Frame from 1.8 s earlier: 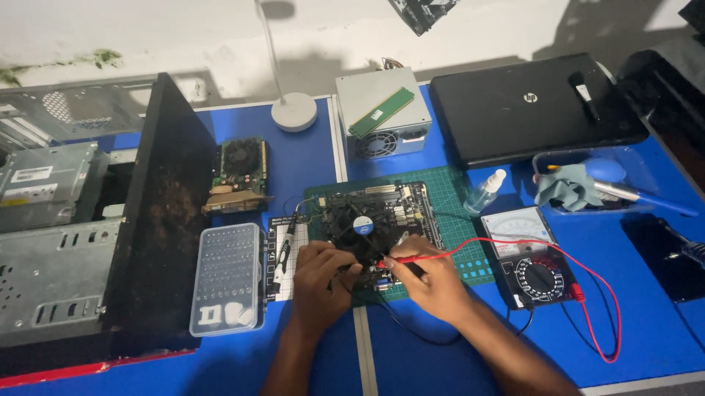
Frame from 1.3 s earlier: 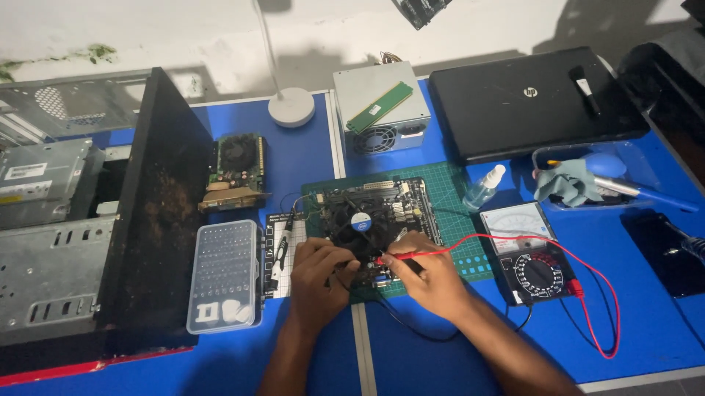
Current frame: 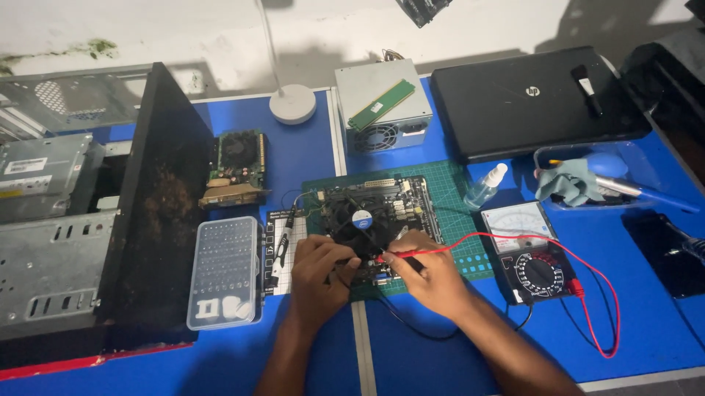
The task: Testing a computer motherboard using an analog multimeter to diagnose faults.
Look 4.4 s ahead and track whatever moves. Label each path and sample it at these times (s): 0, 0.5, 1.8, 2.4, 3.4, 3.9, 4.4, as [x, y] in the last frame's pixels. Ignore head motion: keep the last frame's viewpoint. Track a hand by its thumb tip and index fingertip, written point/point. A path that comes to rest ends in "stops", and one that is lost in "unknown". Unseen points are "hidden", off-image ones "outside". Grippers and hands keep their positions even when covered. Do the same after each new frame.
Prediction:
left hand: [359, 260]/[353, 262] [350, 254]/[345, 262] [357, 256]/[354, 265] [357, 255]/[353, 266] [354, 253]/[350, 263] [344, 254]/[341, 264] [346, 258]/[343, 265]
right hand: [386, 255]/[391, 261] [384, 257]/[385, 258] [374, 259]/[380, 259] [370, 256]/[378, 257] [375, 253]/[381, 255] [380, 264]/[386, 263] [383, 262]/[383, 267]

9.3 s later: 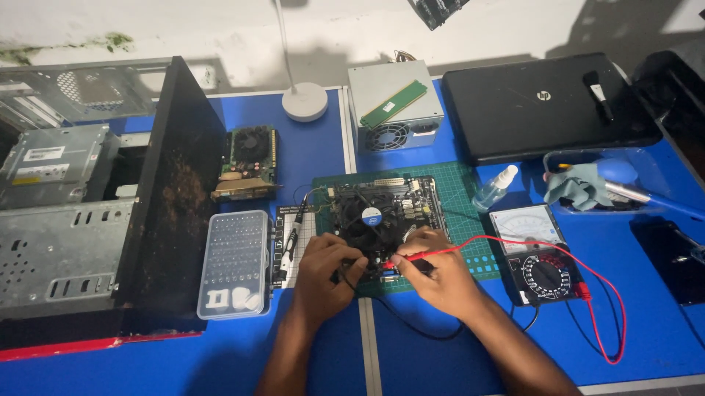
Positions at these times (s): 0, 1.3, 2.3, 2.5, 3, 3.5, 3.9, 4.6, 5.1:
left hand: [365, 256]/[363, 262] [370, 256]/[366, 263] [369, 256]/[366, 265] [370, 255]/[367, 264] [371, 255]/[366, 264] [371, 257]/[366, 265] [371, 257]/[366, 265] [357, 250]/[353, 260] [353, 250]/[349, 258]

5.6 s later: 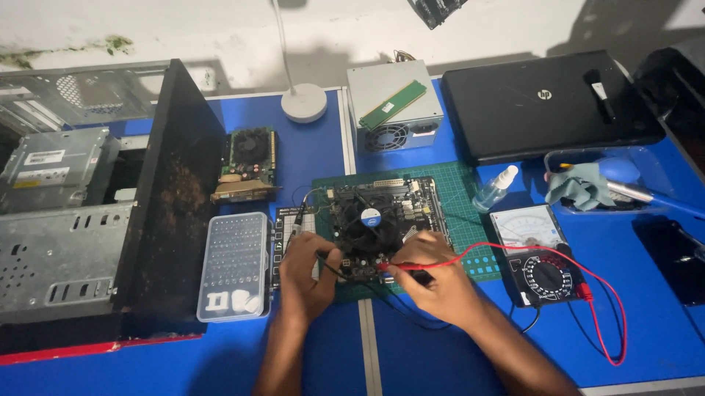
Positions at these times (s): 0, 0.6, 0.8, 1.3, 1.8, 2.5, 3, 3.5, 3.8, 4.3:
red multimeter probe: [392, 267] [384, 276] [383, 277] [383, 277] [383, 277] [384, 271] [384, 272] [393, 262] [402, 255] [396, 260]
left hand: [338, 248]/[340, 260] [350, 256]/[347, 265] [350, 254]/[348, 263] [350, 255]/[347, 264] [351, 256]/[349, 263] [347, 253]/[346, 262] [348, 253]/[345, 263] [330, 242]/[338, 253] stops
right hand: [389, 265]/[393, 267] [379, 281]/[380, 274] [378, 282]/[378, 278] [379, 282]/[377, 276] [377, 283]/[379, 277] [380, 276]/[385, 273] [380, 276]/[383, 273] [393, 262]/[393, 264] [397, 254]/[398, 254] [394, 259]/[397, 261]

